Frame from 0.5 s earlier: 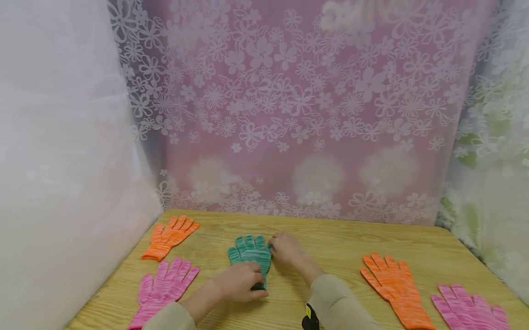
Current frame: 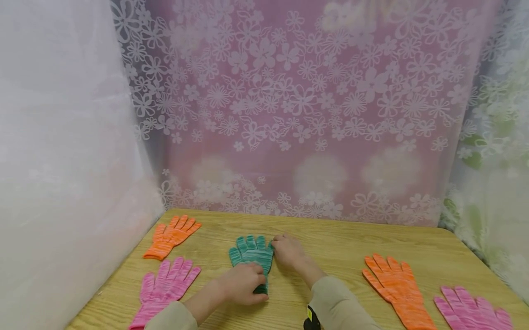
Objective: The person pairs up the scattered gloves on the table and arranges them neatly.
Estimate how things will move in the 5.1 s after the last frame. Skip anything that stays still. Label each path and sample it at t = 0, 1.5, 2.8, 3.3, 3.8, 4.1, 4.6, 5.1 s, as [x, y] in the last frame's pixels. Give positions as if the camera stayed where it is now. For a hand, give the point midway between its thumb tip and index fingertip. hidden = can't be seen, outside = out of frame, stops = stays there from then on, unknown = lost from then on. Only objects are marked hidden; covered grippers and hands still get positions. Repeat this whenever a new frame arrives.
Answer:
left hand: [270, 293] [256, 257] [237, 248] [239, 248] [239, 257] [240, 254] [245, 247] [245, 244]
right hand: [279, 246] [277, 250] [263, 274] stops

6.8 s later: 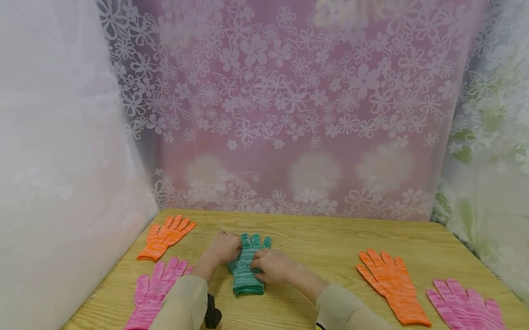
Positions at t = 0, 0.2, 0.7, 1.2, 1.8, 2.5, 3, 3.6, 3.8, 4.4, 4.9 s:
left hand: [243, 249] [244, 247] [253, 246] [255, 245] [253, 243] [262, 288] stops
right hand: [259, 272] [260, 272] [263, 275] [264, 275] [268, 268] [274, 251] [273, 248] stops

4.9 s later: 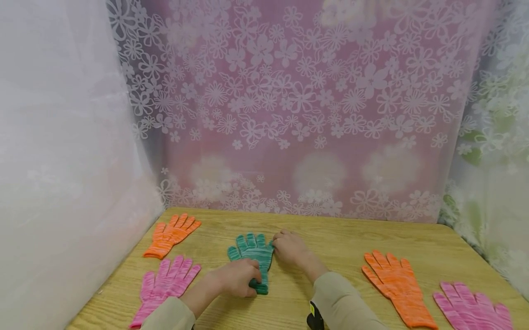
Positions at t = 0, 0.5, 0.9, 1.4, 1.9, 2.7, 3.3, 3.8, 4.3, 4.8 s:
right hand: [280, 247] [269, 245] [269, 248] [274, 243] [294, 227] [340, 227] [379, 245] [398, 277] [403, 292] [400, 294]

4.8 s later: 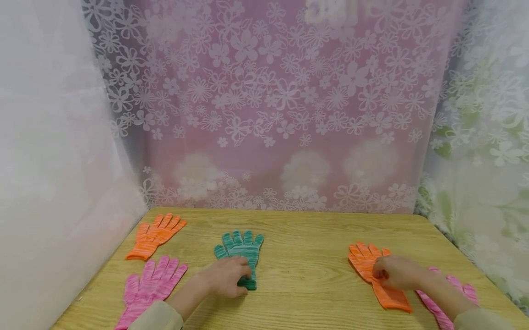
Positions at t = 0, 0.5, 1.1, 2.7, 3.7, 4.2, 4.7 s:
orange knit glove: [379, 276] [374, 271] [369, 249] [321, 244] [319, 252] [323, 251] [313, 248]
left hand: [254, 286] [254, 286] [254, 282] [160, 218] unknown
right hand: [381, 281] [375, 275] [370, 243] [321, 243] [322, 250] [324, 248] [314, 245]

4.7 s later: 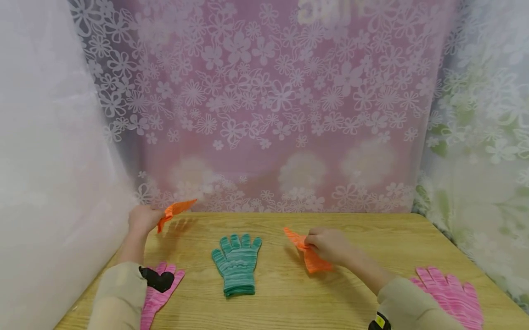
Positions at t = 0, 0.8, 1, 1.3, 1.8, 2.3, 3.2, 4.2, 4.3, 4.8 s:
orange knit glove: [310, 253] [300, 260] [300, 261] [300, 262] [302, 261] [306, 277] hidden hidden hidden hidden
orange knit glove: hidden [222, 204] [239, 210] [255, 212] [285, 222] [307, 249] [303, 253] [305, 259] stops
right hand: [312, 247] [304, 260] [303, 262] [303, 265] [322, 268] [325, 271] [329, 270] [322, 283] [322, 284] [319, 280]

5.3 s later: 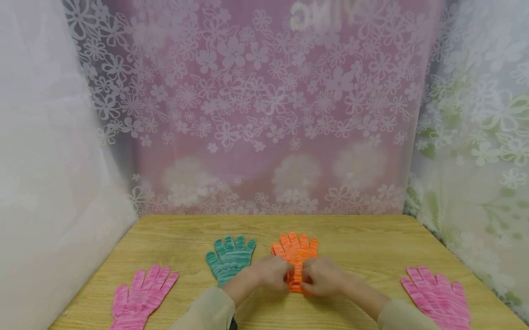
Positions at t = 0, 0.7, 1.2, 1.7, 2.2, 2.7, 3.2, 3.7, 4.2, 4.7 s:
left hand: [294, 283] [294, 289] [293, 290] [294, 292] [302, 296] [300, 297] [299, 298] [301, 297] [304, 294] [303, 298]
right hand: [311, 284] [313, 288] [312, 288] [307, 279] [309, 253] [307, 255] [303, 250] [303, 254] [308, 248] [311, 247]

